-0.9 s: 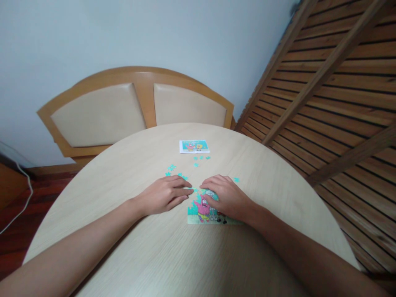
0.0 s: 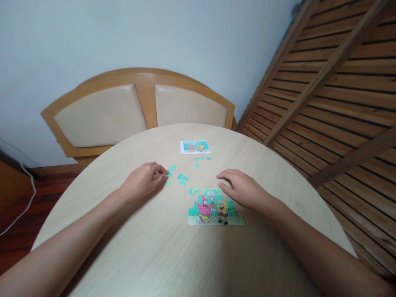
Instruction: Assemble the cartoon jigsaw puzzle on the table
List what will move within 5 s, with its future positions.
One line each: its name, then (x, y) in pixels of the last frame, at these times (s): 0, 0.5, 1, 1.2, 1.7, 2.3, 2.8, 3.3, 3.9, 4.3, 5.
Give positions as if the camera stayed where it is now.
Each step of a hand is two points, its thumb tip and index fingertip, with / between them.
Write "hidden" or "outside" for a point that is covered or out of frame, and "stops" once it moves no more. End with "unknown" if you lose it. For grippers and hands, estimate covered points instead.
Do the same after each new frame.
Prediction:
small turquoise puzzle piece: (170, 183) (171, 183) (190, 188) (197, 193) (199, 191) (199, 190) (199, 191) (199, 192) (199, 192) hidden hidden
left hand: (166, 175)/(166, 176) (169, 183)/(170, 184) (188, 188)/(190, 190) (196, 193)/(197, 195) (193, 196)/(198, 195) (192, 200)/(197, 200) (192, 199)/(198, 200) (191, 200)/(196, 199) (190, 198)/(195, 197) (178, 180)/(182, 175) (175, 174)/(176, 173)
right hand: (219, 183)/(216, 179) (220, 184)/(217, 180) (211, 187)/(207, 186) (201, 197)/(198, 195) (206, 189)/(201, 188) (203, 189)/(198, 189) (204, 191)/(199, 190) (205, 195)/(201, 187) (209, 195)/(200, 195) (209, 197)/(201, 197) (208, 200)/(198, 196)

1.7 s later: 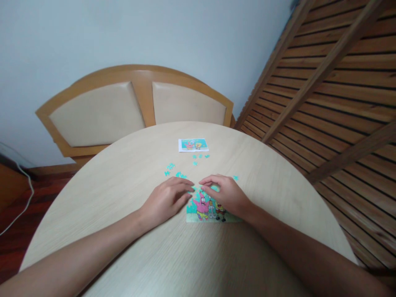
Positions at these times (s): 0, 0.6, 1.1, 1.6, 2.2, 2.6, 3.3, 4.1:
left hand: (190, 194)/(196, 193) (190, 197)/(195, 197) (190, 197)/(196, 197) (189, 197)/(194, 197) (188, 195)/(193, 194) (176, 178)/(180, 173) (173, 172)/(174, 171) (170, 173)/(174, 169)
right hand: (203, 186)/(199, 185) (201, 186)/(196, 186) (202, 188)/(197, 187) (203, 192)/(199, 185) (207, 193)/(198, 193) (207, 195)/(199, 194) (206, 198)/(196, 194) (207, 198)/(197, 194)

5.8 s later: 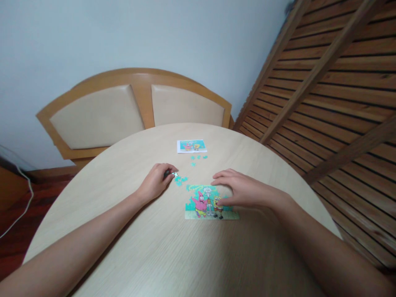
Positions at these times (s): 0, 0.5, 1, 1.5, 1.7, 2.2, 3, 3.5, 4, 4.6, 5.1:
small turquoise puzzle piece: (193, 165) (193, 165) (193, 165) (193, 165) (193, 165) (193, 165) (210, 176) (223, 184) (221, 185) (220, 186) (216, 188)
left hand: (174, 174)/(177, 172) (175, 175)/(178, 176) (174, 175)/(175, 177) (176, 175)/(177, 176) (192, 201)/(199, 192) (192, 226)/(206, 211) (190, 223)/(205, 205) (190, 227)/(204, 210) (191, 231)/(205, 213) stops
right hand: (217, 206)/(210, 186) (214, 203)/(207, 187) (218, 181)/(214, 179) (215, 175)/(210, 170) (212, 177)/(205, 172) (208, 171)/(195, 164) (210, 170)/(199, 168) (226, 186)/(223, 190) (218, 184)/(224, 186) (221, 189)/(220, 186) (217, 191)/(216, 188)

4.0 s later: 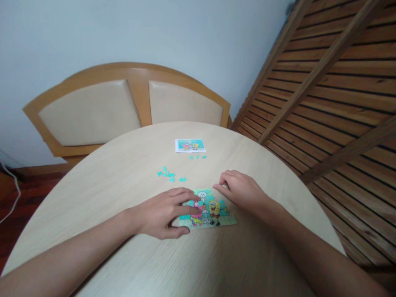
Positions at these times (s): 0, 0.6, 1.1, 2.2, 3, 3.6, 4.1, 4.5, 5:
small turquoise puzzle piece: (220, 186) (219, 187) (215, 189) (211, 190) (211, 191) hidden hidden hidden hidden
small turquoise puzzle piece: hidden hidden hidden hidden (167, 176) (167, 181) (181, 192) (187, 196) (187, 197)
left hand: (188, 234)/(203, 215) (188, 234)/(203, 215) (188, 233)/(203, 216) (190, 234)/(204, 213) (165, 175)/(168, 173) (166, 183)/(169, 181) (182, 191)/(185, 193) (186, 197)/(190, 198) (188, 198)/(191, 198)
right hand: (216, 184)/(222, 187) (219, 190)/(218, 187) (215, 192)/(214, 189) (213, 193)/(211, 195) (214, 192)/(209, 193) (214, 192)/(210, 192) (212, 193)/(208, 192) (200, 214)/(194, 203) (198, 218)/(189, 206)

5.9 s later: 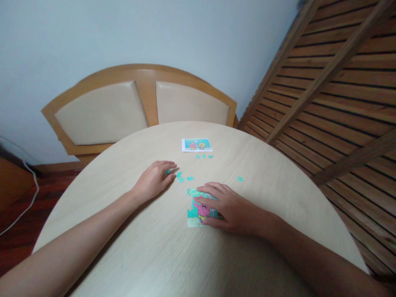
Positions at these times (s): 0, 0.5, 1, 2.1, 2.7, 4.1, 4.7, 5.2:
small turquoise puzzle piece: (167, 173) (168, 171) (169, 174) (190, 198) (190, 199) (191, 198) hidden hidden
left hand: (175, 174)/(178, 168) (171, 172)/(173, 170) (168, 175)/(172, 172) (192, 201)/(194, 198) (191, 202)/(191, 204) (182, 181)/(187, 176) (185, 184)/(183, 186) (179, 180)/(184, 180)
right hand: (203, 225)/(194, 203) (204, 224)/(194, 203) (204, 224)/(194, 203) (204, 225)/(196, 199) (204, 225)/(196, 200) (203, 224)/(196, 200) (204, 222)/(196, 199) (208, 218)/(199, 196)

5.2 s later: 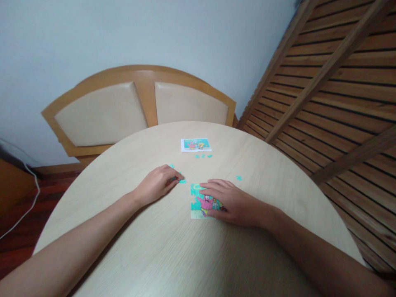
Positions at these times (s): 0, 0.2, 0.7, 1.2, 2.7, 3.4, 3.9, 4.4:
small turquoise puzzle piece: (183, 182) (183, 182) (184, 192) (184, 191) (193, 199) stops
left hand: (178, 180)/(183, 180) (180, 181)/(184, 179) (182, 191)/(189, 196) (186, 196)/(190, 187) (196, 204)/(197, 197) (190, 206)/(197, 205) stops

